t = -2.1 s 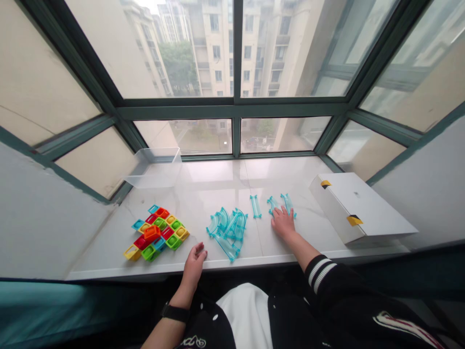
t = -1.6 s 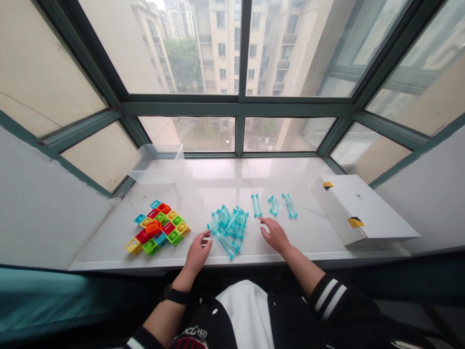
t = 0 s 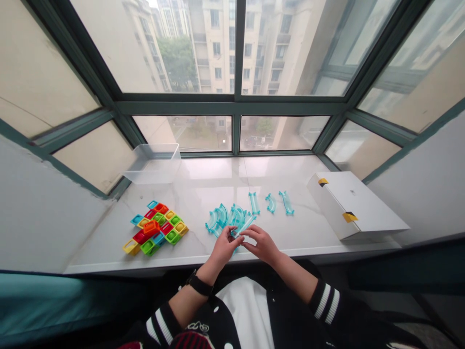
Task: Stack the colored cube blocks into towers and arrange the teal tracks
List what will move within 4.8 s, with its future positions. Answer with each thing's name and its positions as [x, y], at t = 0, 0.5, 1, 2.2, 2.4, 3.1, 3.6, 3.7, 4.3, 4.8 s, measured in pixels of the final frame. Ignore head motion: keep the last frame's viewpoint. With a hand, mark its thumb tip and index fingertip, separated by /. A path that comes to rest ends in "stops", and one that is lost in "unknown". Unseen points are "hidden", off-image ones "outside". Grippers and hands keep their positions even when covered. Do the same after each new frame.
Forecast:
straight teal track: [245, 226] [250, 216] [254, 203] stops
left hand: [244, 236]/[237, 229] [248, 228]/[246, 224] [259, 220]/[256, 210] [262, 219]/[253, 209] [261, 219]/[253, 209] [263, 218]/[252, 207] [259, 221]/[251, 210] [248, 220]/[246, 214] [224, 242]/[219, 245] [228, 253]/[228, 246]
right hand: [242, 241]/[239, 235] [255, 232]/[252, 228] [264, 215]/[260, 213] [261, 212]/[256, 211] [260, 212]/[256, 211] [261, 216]/[259, 207] [265, 220]/[262, 211] [266, 224]/[263, 215] [248, 245]/[241, 236] [242, 252]/[236, 246]

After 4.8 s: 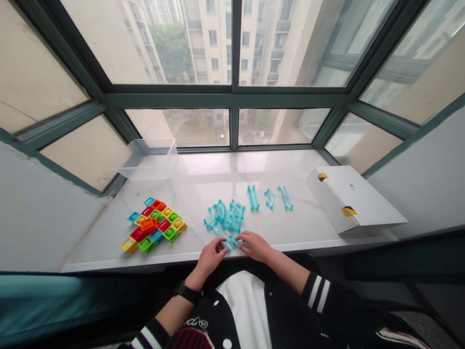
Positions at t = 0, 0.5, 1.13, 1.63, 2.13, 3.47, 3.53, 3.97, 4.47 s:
curved teal track: [232, 240] [239, 228] [245, 223] [264, 203] [270, 196] stops
left hand: [228, 249]/[227, 242] [228, 245]/[227, 240] [244, 239]/[246, 231] [266, 228]/[267, 216] [274, 213]/[273, 203] unknown
right hand: [241, 247]/[235, 242] [247, 233]/[246, 233] [254, 232]/[253, 231] [271, 217]/[269, 216] [275, 206]/[273, 206] stops

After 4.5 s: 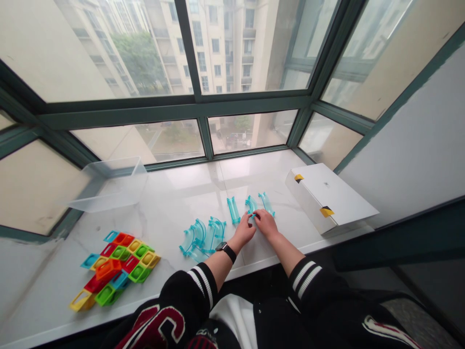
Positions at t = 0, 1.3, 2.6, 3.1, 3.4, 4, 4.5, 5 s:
long wavy teal track: [199, 253] [199, 253] [209, 265] [211, 246] [212, 249] [213, 255] [226, 255] [273, 206]
left hand: [254, 229]/[253, 214] [251, 242]/[252, 229] [204, 273]/[205, 259] [207, 269]/[208, 253] [199, 254]/[196, 245] [197, 261]/[196, 245] [209, 264]/[209, 246] [199, 261]/[198, 270]
right hand: [257, 217]/[252, 215] [255, 224]/[259, 212] [221, 275]/[220, 267] [226, 254]/[223, 251] [230, 248]/[228, 249] [231, 261]/[226, 246] [248, 266]/[241, 252] [275, 219]/[280, 213]

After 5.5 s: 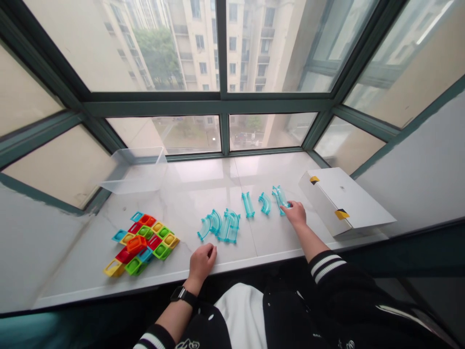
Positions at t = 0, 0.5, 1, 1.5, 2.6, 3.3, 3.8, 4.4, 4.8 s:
curved teal track: [232, 223] [232, 223] [232, 223] [232, 223] [244, 217] [268, 205] [265, 200] stops
left hand: [214, 248]/[212, 256] [214, 248]/[212, 257] [214, 248]/[212, 257] [214, 248]/[212, 257] [214, 248]/[213, 255] [271, 232]/[271, 217] [272, 218]/[270, 207] stops
right hand: [282, 206]/[287, 203] [280, 208]/[286, 205] [281, 209]/[287, 205] [267, 223]/[265, 220] [253, 228]/[250, 226] [276, 220]/[272, 218] [272, 210]/[268, 208] stops

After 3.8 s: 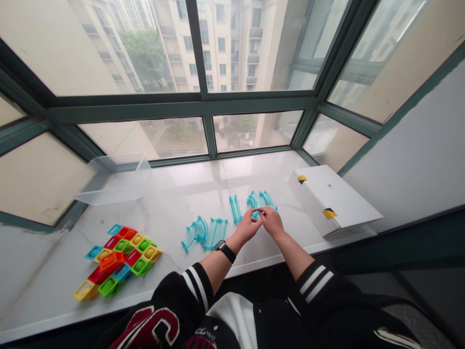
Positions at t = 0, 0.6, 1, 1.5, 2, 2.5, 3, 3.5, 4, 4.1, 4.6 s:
curved teal track: [190, 238] [190, 238] [190, 238] [190, 238] [190, 238] [190, 238] [194, 231] [191, 236] [185, 235] [180, 234] [196, 245]
left hand: [261, 222]/[258, 210] [260, 221]/[257, 210] [259, 222]/[256, 211] [259, 222]/[256, 211] [260, 221]/[250, 205] [259, 222]/[253, 207] [195, 232]/[195, 227] [190, 248]/[188, 237] [182, 249]/[182, 238] [181, 248]/[179, 237] [200, 253]/[195, 242]
right hand: [261, 213]/[256, 211] [258, 213]/[254, 211] [258, 213]/[253, 211] [258, 214]/[253, 211] [260, 215]/[256, 204] [260, 216]/[258, 204] [261, 242]/[258, 231] [261, 243]/[258, 234] [261, 243]/[257, 234] [261, 243]/[257, 234] [253, 247]/[248, 237]

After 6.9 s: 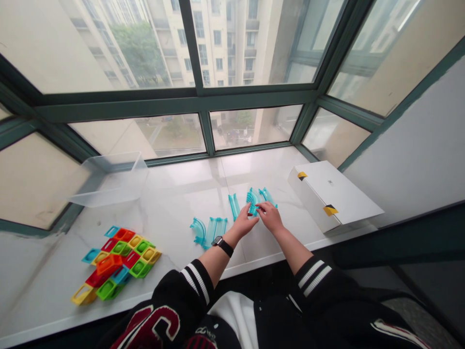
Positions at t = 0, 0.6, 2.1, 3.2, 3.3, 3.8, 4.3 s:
straight teal track: [220, 228] [220, 228] [224, 236] [232, 244] [234, 242] [233, 224] [236, 206]
left hand: [259, 218]/[251, 203] [258, 220]/[251, 202] [212, 261]/[218, 248] [211, 256]/[214, 244] [209, 257]/[212, 243] [232, 255]/[234, 238] [241, 229]/[237, 213]
right hand: [259, 209]/[255, 206] [259, 210]/[255, 205] [230, 253]/[226, 248] [244, 260]/[237, 259] [244, 258]/[238, 256] [241, 241]/[237, 239] [245, 217]/[240, 215]

